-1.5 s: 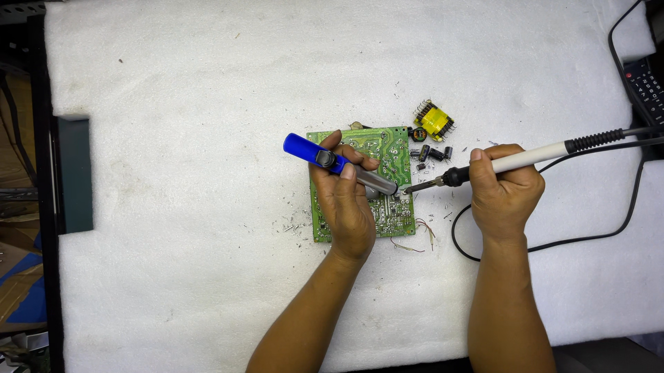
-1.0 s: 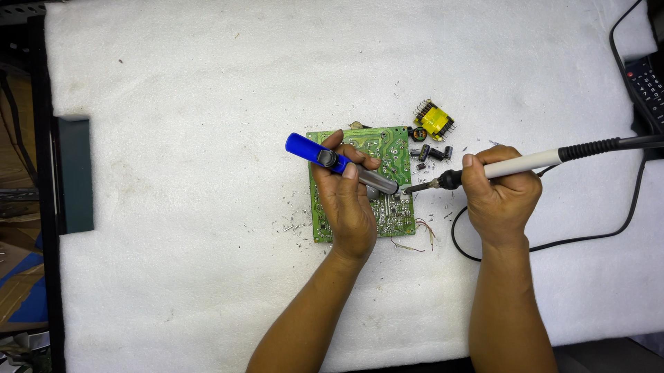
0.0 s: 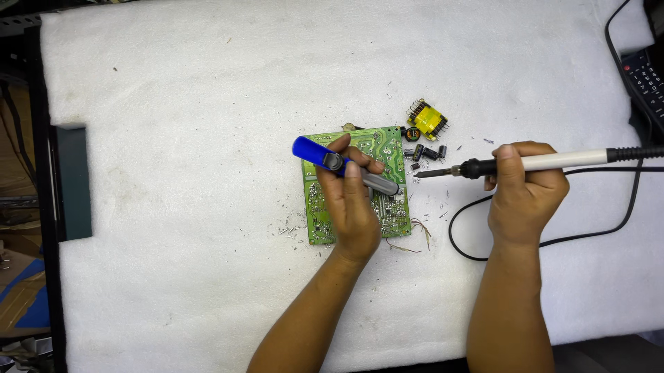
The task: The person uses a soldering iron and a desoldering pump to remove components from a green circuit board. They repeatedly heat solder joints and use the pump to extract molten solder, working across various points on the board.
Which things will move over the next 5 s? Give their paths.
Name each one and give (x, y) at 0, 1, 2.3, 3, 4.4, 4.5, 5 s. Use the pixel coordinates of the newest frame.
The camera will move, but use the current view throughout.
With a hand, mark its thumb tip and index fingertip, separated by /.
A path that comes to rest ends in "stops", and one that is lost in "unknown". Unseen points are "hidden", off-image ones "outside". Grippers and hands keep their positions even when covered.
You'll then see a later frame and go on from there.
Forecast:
blue and silver desoldering pump: (348, 168) (225, 182) (330, 168) (341, 169) (228, 173) stops
white and black soldering iron: (525, 164) (509, 157) (504, 157) (518, 158) (460, 160) (448, 164) (436, 168)
left hand: (351, 168)/(345, 142) (191, 165)/(185, 140) (325, 162)/(320, 139) (349, 165)/(339, 139) (215, 160)/(208, 144) (220, 159)/(209, 144) (231, 160)/(218, 141)
right hand: (504, 147)/(503, 158) (491, 142)/(486, 153) (468, 148)/(470, 161) (501, 141)/(496, 152) (437, 152)/(442, 153) (423, 158)/(430, 159) (412, 166)/(424, 159)

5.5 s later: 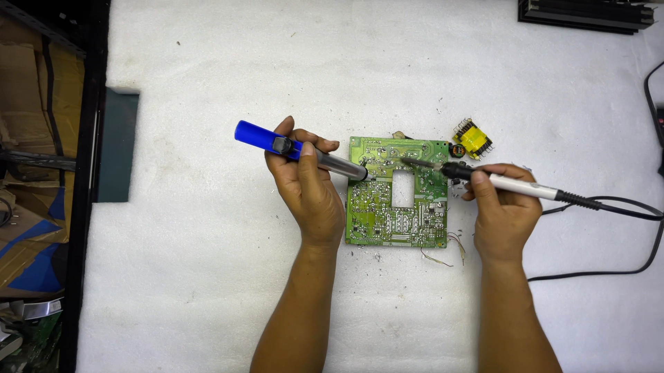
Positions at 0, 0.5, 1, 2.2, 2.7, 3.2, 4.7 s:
blue and silver desoldering pump: (304, 153) (312, 151) (325, 153) (367, 153) stops
white and black soldering iron: (499, 181) (513, 179) (548, 186) (522, 197) (527, 193) (549, 190) (531, 196)
left hand: (306, 147)/(289, 124) (313, 146)/(296, 122) (326, 145)/(312, 125) (374, 148)/(359, 137) (377, 146)/(365, 134) (372, 147)/(362, 133) (375, 151)/(356, 125)
right hand: (476, 174)/(488, 171) (494, 169)/(507, 168) (530, 171)/(538, 175) (496, 180)/(506, 183) (499, 174)/(507, 183) (531, 171)/(534, 179) (506, 179)/(513, 185)

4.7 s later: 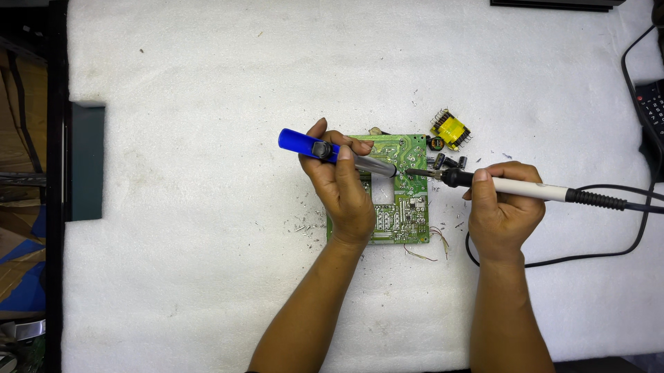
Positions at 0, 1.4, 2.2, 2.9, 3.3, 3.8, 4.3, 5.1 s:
blue and silver desoldering pump: (340, 154) (311, 169) (339, 154) (349, 155) (358, 155) (326, 165) (307, 165) (348, 149)
white and black soldering iron: (506, 185) (533, 179) (522, 178) (517, 184) (533, 185) (535, 183) (526, 183) (520, 181)
left hand: (344, 151)/(323, 126) (269, 146)/(310, 150) (334, 148)/(315, 123) (351, 152)/(326, 126) (362, 151)/(338, 127) (271, 163)/(327, 145) (280, 148)/(270, 126) (349, 144)/(320, 120)
right hand: (481, 170)/(489, 176) (513, 163)/(515, 169) (497, 164)/(504, 169) (489, 172)/(495, 175) (506, 169)/(511, 175) (511, 168)/(517, 173) (501, 168)/(506, 172) (494, 167)/(500, 171)

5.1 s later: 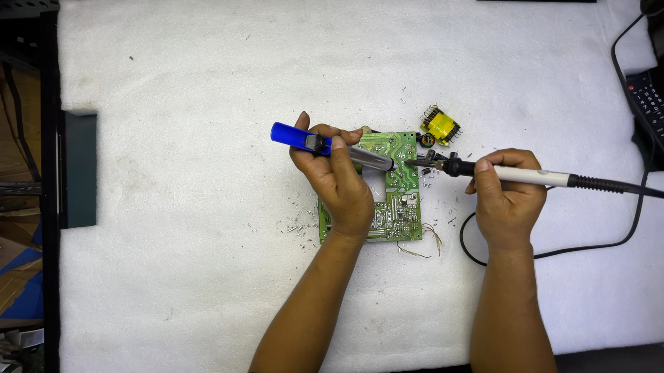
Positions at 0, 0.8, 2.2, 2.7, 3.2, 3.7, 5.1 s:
blue and silver desoldering pump: (334, 148) (348, 140) (274, 154) (243, 152) (248, 174) (256, 176) (318, 187)
white and black soldering iron: (508, 174) (508, 172) (526, 168) (524, 168) (468, 179) (468, 180) (474, 186)
left hand: (334, 143)/(306, 120) (354, 132)/(321, 109) (246, 137)/(214, 110) (229, 139)/(196, 115) (227, 161)/(220, 137) (247, 160)/(246, 135) (327, 180)/(316, 151)
right hand: (482, 161)/(489, 165) (475, 160)/(478, 162) (505, 154)/(508, 158) (504, 156)/(505, 157) (445, 173)/(445, 177) (449, 172)/(452, 176) (445, 181)/(446, 188)

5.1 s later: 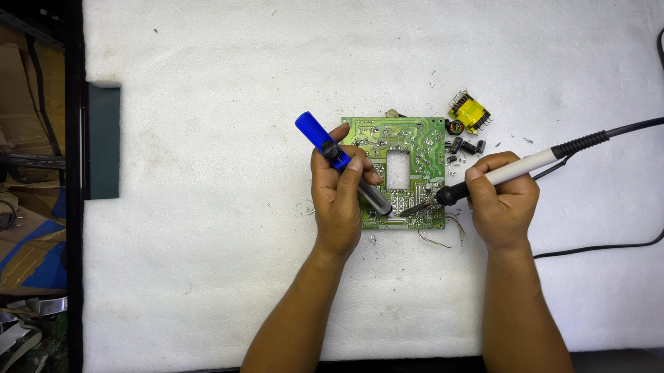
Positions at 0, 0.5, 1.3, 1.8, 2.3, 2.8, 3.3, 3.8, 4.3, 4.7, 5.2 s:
blue and silver desoldering pump: (345, 167) (349, 168) (363, 174) (271, 185) (284, 173) (317, 172) stops
white and black soldering iron: (504, 174) (501, 175) (530, 172) (542, 167) (516, 169) (491, 173) (488, 176) (491, 225) (483, 255) (483, 257) (481, 261)
left hand: (356, 160)/(345, 130) (359, 165)/(350, 133) (374, 171)/(367, 145) (200, 166)/(272, 192) (250, 157)/(269, 135) (295, 157)/(310, 138) (301, 159)/(313, 139) (310, 159)/(320, 139) (318, 162)/(323, 140) stops
right hand: (473, 168)/(474, 176) (470, 167)/(472, 175) (499, 164)/(506, 171) (514, 159)/(518, 166) (486, 164)/(491, 168) (462, 167)/(463, 175) (460, 169)/(462, 175) (461, 209)/(466, 211) (461, 234)/(469, 237) (460, 236)/(466, 240) (459, 237)/(464, 241)

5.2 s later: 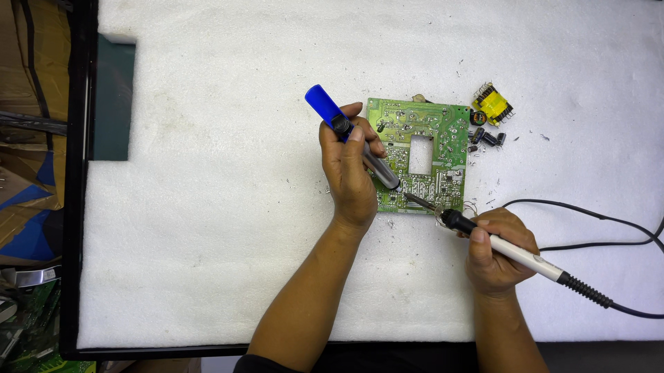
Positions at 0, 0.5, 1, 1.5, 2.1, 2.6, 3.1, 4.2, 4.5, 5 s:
blue and silver desoldering pump: (355, 141) (356, 142) (355, 142) (381, 146) (308, 151) (328, 147) (372, 149) (329, 160) (299, 149) (290, 137)
white and black soldering iron: (502, 247) (487, 259) (501, 244) (546, 227) (541, 223) (538, 222) (535, 220) (591, 206) (588, 203) (587, 201)
left hand: (358, 132)/(359, 112) (362, 133)/(362, 113) (358, 135)/(361, 114) (390, 140)/(386, 110) (262, 124)/(301, 135) (294, 127)/(313, 101) (374, 145)/(370, 111) (261, 146)/(337, 160) (269, 126)/(264, 94) (276, 118)/(266, 99)
right hand: (481, 223)/(486, 227) (461, 225)/(470, 236) (477, 220)/(486, 230) (536, 208)/(537, 217) (521, 203)/(523, 214) (518, 203)/(521, 213) (507, 199)/(515, 208) (588, 189)/(575, 202) (584, 187)/(574, 199) (592, 185)/(574, 189)

